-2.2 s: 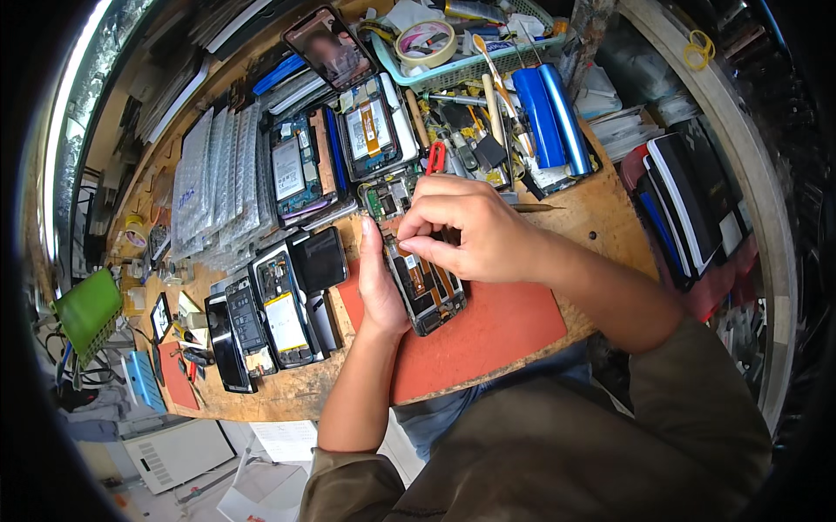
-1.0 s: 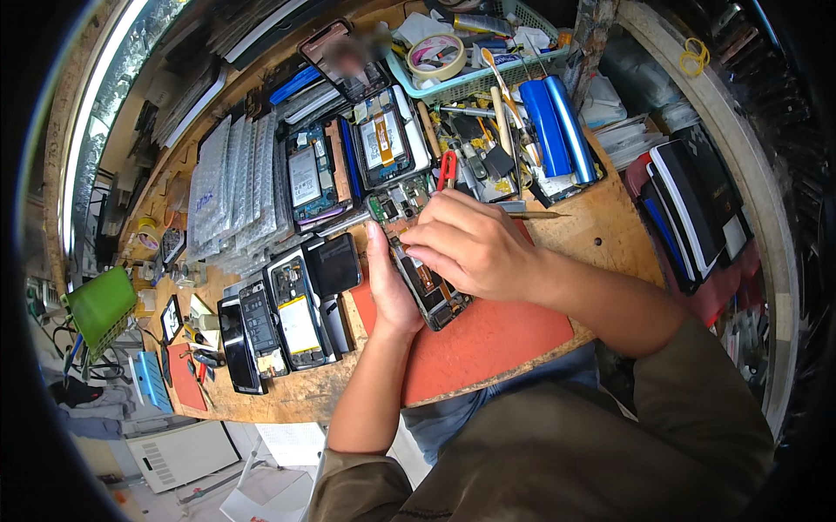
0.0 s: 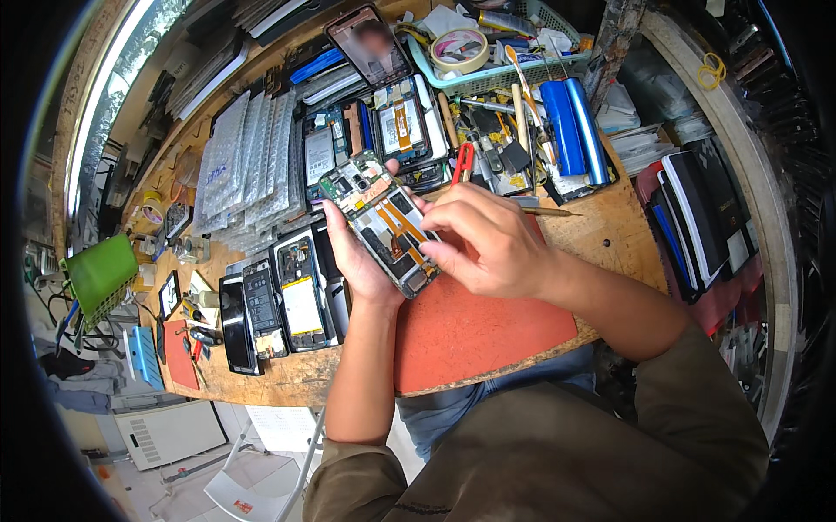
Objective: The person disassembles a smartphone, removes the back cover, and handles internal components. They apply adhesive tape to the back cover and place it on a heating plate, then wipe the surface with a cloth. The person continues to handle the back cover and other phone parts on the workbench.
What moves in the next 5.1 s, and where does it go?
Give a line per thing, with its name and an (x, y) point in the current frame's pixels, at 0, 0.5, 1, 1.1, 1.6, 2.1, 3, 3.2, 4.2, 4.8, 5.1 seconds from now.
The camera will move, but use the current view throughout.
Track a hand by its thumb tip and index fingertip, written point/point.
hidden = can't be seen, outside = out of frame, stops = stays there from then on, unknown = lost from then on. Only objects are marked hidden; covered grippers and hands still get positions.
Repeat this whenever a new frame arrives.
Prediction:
phone chassis with circuit board and orange flex cables: (380, 226) (383, 214) (386, 195) (382, 196) (409, 186) (407, 188) (402, 188) (399, 189) (405, 181) (404, 182) (404, 196)
left hand: (315, 200)/(389, 162) (325, 205)/(382, 168) (370, 195)/(378, 163) (369, 197)/(365, 157) (347, 182)/(332, 160) (339, 183)/(332, 167) (333, 190)/(333, 172) (331, 191)/(331, 176) (330, 192)/(332, 193) (334, 193)/(335, 186) (331, 190)/(338, 194)
right hand: (428, 253)/(434, 228) (419, 287)/(413, 242) (425, 264)/(415, 222) (427, 265)/(415, 225) (468, 180)/(426, 185) (464, 179)/(426, 189) (451, 199)/(425, 201) (451, 199)/(426, 201) (454, 177)/(445, 196) (453, 185)/(437, 190) (448, 190)/(435, 198)

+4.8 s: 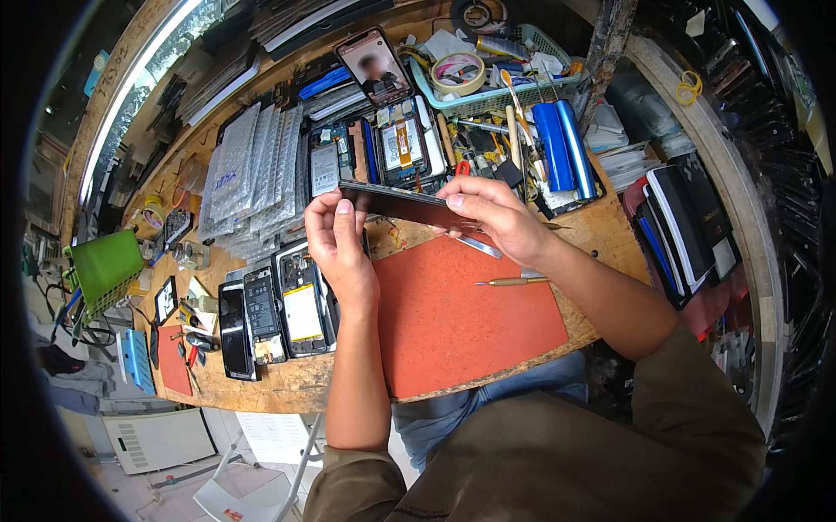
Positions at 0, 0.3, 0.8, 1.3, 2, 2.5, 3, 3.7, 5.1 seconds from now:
phone chassis with circuit board and orange flex cables: (405, 196) (404, 209) (407, 188) (445, 238) (460, 186) (462, 202) (462, 207) (479, 204) (485, 204)
cracked phone display panel with silver back: (408, 209) (404, 215) (405, 198) (431, 242) (454, 194) (452, 207) (451, 213) (468, 227) (469, 234)
left hand: (338, 204)/(339, 198) (336, 201)/(342, 205) (321, 201)/(355, 193) (385, 204)/(435, 211) (477, 267)/(437, 186) (470, 264)/(433, 185) (467, 270)/(426, 187) (469, 272)/(445, 195) (473, 278)/(440, 226)
right hand: (451, 199)/(435, 205) (446, 204)/(433, 212) (448, 238)/(435, 160) (452, 308)/(420, 161) (458, 239)/(449, 146) (463, 242)/(444, 144) (463, 246)/(440, 151) (491, 261)/(447, 168) (504, 260)/(452, 176)

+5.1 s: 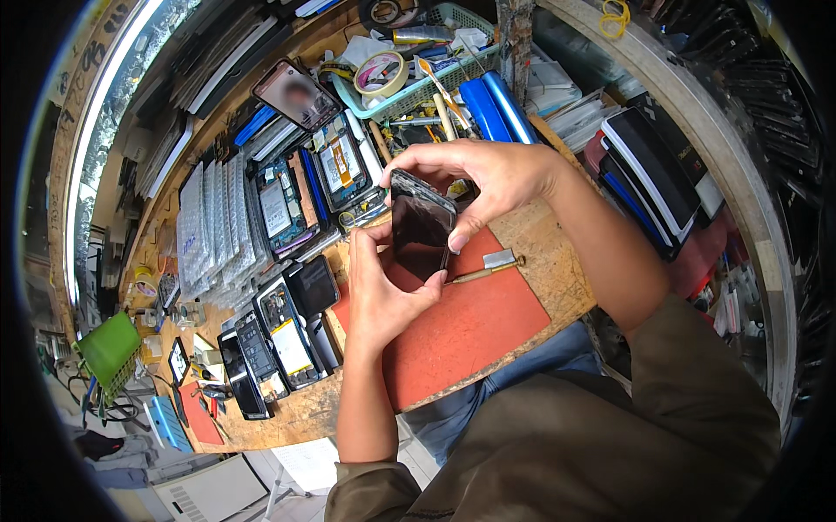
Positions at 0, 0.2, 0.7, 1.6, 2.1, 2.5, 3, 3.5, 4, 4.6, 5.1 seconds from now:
phone chassis with circuit board and orange flex cables: (428, 200) (424, 191) (427, 202) (444, 145) (446, 147) (445, 147) (445, 146) (443, 148) (450, 139) (438, 155) (419, 249)
cracked phone display panel with silver back: (419, 234) (416, 230) (386, 226) (312, 235) (312, 225) (314, 227) (320, 232) (321, 232) (383, 224) (451, 271) (451, 294)
left hand: (440, 274)/(393, 231) (439, 269)/(392, 224) (424, 257)/(367, 216) (276, 275)/(344, 199) (279, 259)/(326, 206) (277, 261)/(330, 209) (279, 266)/(335, 219) (280, 265)/(334, 220) (365, 281)/(387, 222) (430, 276)/(415, 255) (354, 229)/(350, 231)
right hand: (456, 254)/(385, 181) (449, 248)/(383, 170) (442, 221)/(391, 152) (453, 83)/(403, 107) (451, 85)/(404, 109) (450, 84)/(403, 107) (452, 86)/(401, 110) (447, 90)/(399, 115) (455, 76)/(402, 100) (451, 85)/(386, 120) (384, 200)/(370, 238)

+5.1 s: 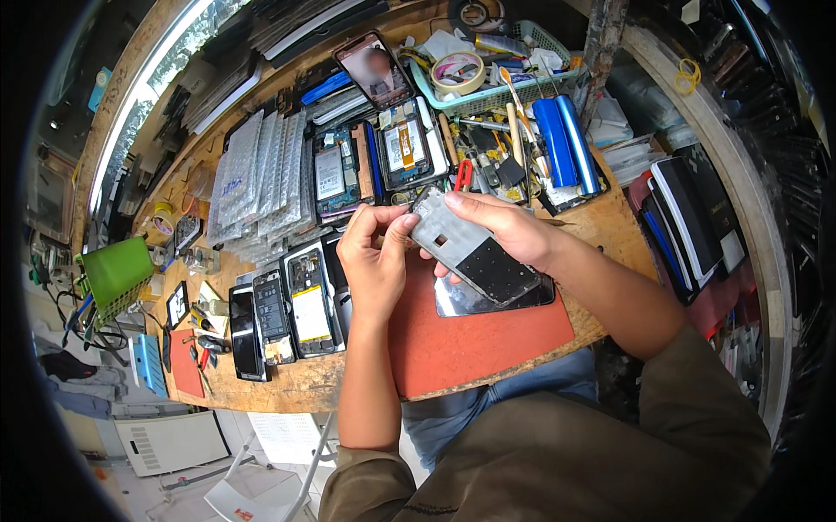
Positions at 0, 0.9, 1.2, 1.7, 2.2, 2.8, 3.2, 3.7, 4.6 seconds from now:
left hand: (409, 214)/(404, 216) (402, 214)/(398, 224) (377, 207)/(384, 213) (411, 213)/(407, 212) (398, 213)/(397, 220) (406, 207)/(411, 210) (415, 214)/(410, 215) (403, 214)/(402, 220) (367, 203)/(376, 215)
right hand: (450, 192)/(426, 226) (453, 189)/(436, 239) (462, 175)/(435, 223) (450, 191)/(432, 238) (447, 196)/(430, 243) (452, 191)/(433, 236) (448, 192)/(430, 241) (445, 199)/(431, 250) (461, 181)/(435, 231)

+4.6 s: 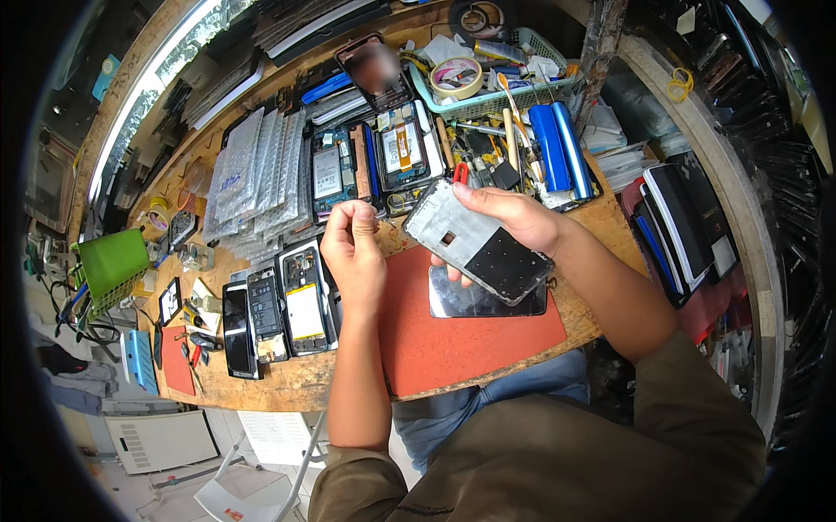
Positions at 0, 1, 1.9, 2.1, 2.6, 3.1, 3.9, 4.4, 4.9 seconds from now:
phone chassis with circuit board and orange flex cables: (477, 243) (481, 219) (309, 307) (306, 299) stops
cracked phone display panel with silver back: (487, 294) (487, 294) (487, 294) (482, 289) (490, 283) (477, 300) (465, 331) (427, 338) (421, 335)
left hand: (364, 203)/(373, 215) (223, 414)/(231, 409) (280, 344)/(279, 337) (281, 345)/(279, 339) (281, 351)/(274, 345) (414, 404)/(402, 391) (452, 358)/(443, 339) (418, 360)/(404, 336) (417, 361)/(400, 338)
right hand: (457, 183)/(431, 231) (485, 163)/(437, 196) (347, 299)/(298, 307) (459, 296)/(407, 272) (525, 315)/(512, 278) (515, 306)/(495, 288) (495, 406)/(487, 395) (518, 348)/(505, 332) (487, 367)/(492, 377)

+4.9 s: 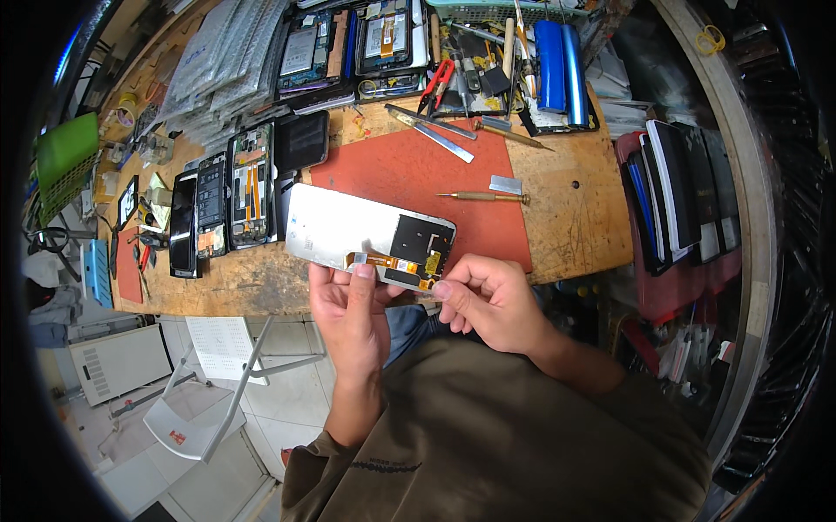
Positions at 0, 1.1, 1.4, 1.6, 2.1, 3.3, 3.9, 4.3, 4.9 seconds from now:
cracked phone display panel with silver back: (370, 238) (405, 246) (399, 244) (405, 262) (368, 284) (333, 270) (364, 237) (394, 221) (395, 218)
small brass screwdriver: (483, 196) (483, 196) (483, 196) (483, 196) (483, 196) (483, 196) (481, 204) (492, 173) (482, 166)
left hand: (359, 264)/(344, 236) (401, 277)/(378, 239) (400, 281)/(374, 239) (393, 273)/(380, 268) (357, 310)/(356, 311) (291, 286)/(293, 254) (349, 282)/(348, 254) (380, 281)/(386, 270) (294, 274)/(307, 280)
right hand: (437, 285)/(442, 298) (481, 230)/(486, 245) (664, 155)/(646, 177) (587, 215)/(540, 230) (407, 331)/(411, 340) (391, 281)/(388, 256) (490, 221)/(485, 196) (497, 187)/(494, 167) (484, 205)/(479, 186)

